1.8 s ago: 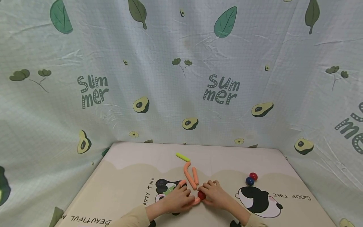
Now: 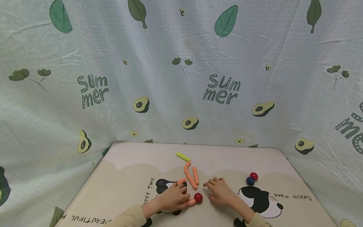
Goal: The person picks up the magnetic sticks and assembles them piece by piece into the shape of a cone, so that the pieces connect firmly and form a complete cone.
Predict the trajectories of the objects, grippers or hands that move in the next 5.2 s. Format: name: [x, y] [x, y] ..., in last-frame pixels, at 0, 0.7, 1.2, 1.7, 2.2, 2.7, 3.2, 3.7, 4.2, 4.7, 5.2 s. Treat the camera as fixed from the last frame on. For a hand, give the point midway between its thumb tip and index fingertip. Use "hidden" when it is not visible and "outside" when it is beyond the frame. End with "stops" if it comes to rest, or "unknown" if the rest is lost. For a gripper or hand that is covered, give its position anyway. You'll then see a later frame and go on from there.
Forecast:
red magnetic ball: [254, 177] [254, 177] [254, 176] [254, 176] [253, 176] [255, 176] [256, 176] [257, 173] [251, 171] [237, 174] [225, 178]
left hand: [187, 201] [184, 190] stops
right hand: [204, 191] [223, 180] [237, 174] [246, 172] [250, 173] [253, 176] [253, 178] [253, 173] [246, 170] [232, 174] [221, 177]

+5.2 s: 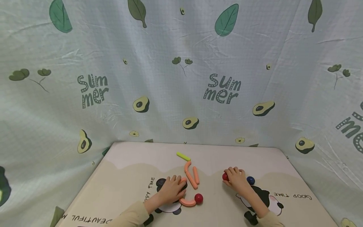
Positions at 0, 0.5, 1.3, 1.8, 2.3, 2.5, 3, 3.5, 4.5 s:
red magnetic ball: [199, 198] [199, 198] [199, 198] [199, 198] [199, 198] [199, 198] [199, 199] [197, 199] [188, 202]
red magnetic ball: [225, 177] [214, 178] [205, 179] [200, 180] [197, 180] [195, 180] [194, 180] [191, 180] [186, 184]
curved orange magnetic stick: [188, 203] [188, 203] [188, 203] [188, 203] [188, 203] [188, 203] [188, 204] [186, 204] [176, 204]
left hand: [183, 187] [184, 186] [183, 187] [184, 187] [185, 187] [184, 187] [184, 186] [182, 188] [175, 189]
right hand: [222, 176] [210, 177] [201, 179] [196, 181] [193, 180] [191, 181] [189, 181] [187, 180] [184, 184]

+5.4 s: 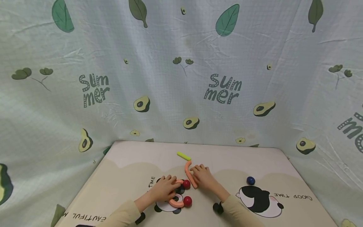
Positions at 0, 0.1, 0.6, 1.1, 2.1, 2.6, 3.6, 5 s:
curved orange magnetic stick: [187, 166] [187, 166] [187, 166] [187, 165] [198, 166] [202, 165] [206, 162] [202, 173]
straight orange magnetic stick: [192, 180] [192, 180] [192, 180] [192, 180] [199, 180] [198, 177] [207, 174] [207, 174]
straight orange magnetic stick: [195, 173] [195, 173] [195, 173] [195, 173] [206, 178] [207, 178] [211, 175] [211, 175]
left hand: [176, 189] [176, 189] [176, 189] [176, 189] [175, 189] [176, 189] [175, 190] [184, 185]
right hand: [189, 173] [190, 172] [189, 167] [185, 169] [197, 168] [199, 167] [203, 161] [196, 174]

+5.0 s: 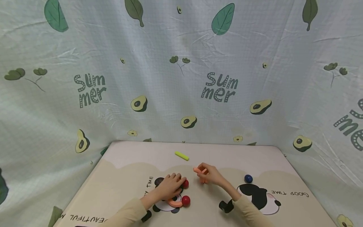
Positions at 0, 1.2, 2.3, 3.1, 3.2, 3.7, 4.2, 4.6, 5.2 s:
red magnetic ball: [186, 201] [186, 201] [186, 201] [190, 200] [193, 200] [201, 200] stops
curved orange magnetic stick: [174, 204] [174, 204] [174, 203] [178, 203] [181, 203] [189, 205] stops
curved orange magnetic stick: [200, 172] [191, 184] [190, 188] [193, 188] [196, 187] [200, 187] stops
right hand: [195, 173] [187, 183] [186, 185] [190, 185] [191, 185] [197, 185] [197, 185] [195, 188] [194, 191]

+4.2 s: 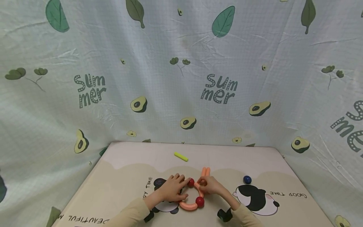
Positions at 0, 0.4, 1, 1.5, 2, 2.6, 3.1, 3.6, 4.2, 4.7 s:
yellow-green magnetic stick: [181, 156] [181, 156] [181, 156] [181, 156] [181, 156] [181, 156] [182, 156] [181, 161] [181, 164] [186, 165]
left hand: [187, 187] [187, 187] [185, 186] [184, 178] [183, 167] [182, 159] [183, 160] [179, 162] [178, 164] [183, 165]
right hand: [196, 186] [194, 190] [193, 192] [193, 195] stops

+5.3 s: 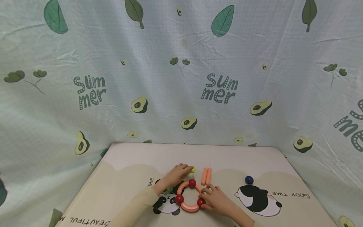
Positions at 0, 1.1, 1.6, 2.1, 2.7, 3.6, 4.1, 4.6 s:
red magnetic ball: [201, 202] [201, 203] [201, 202] [201, 203] [208, 196] stops
red magnetic ball: [180, 199] [180, 199] [180, 199] [180, 199] [189, 207] stops
curved orange magnetic stick: [189, 209] [189, 209] [189, 209] [189, 209] [202, 208] stops
curved orange magnetic stick: [181, 187] [181, 187] [181, 187] [181, 187] [184, 195] stops
yellow-green magnetic stick: [192, 170] [194, 172] [194, 173] [194, 173] [191, 176] stops
left hand: [189, 171] [194, 169] [194, 171] [193, 176] [190, 180] stops
right hand: [197, 201] [197, 203] [197, 202] [197, 202] [204, 196] [209, 179] [208, 174] [206, 177]

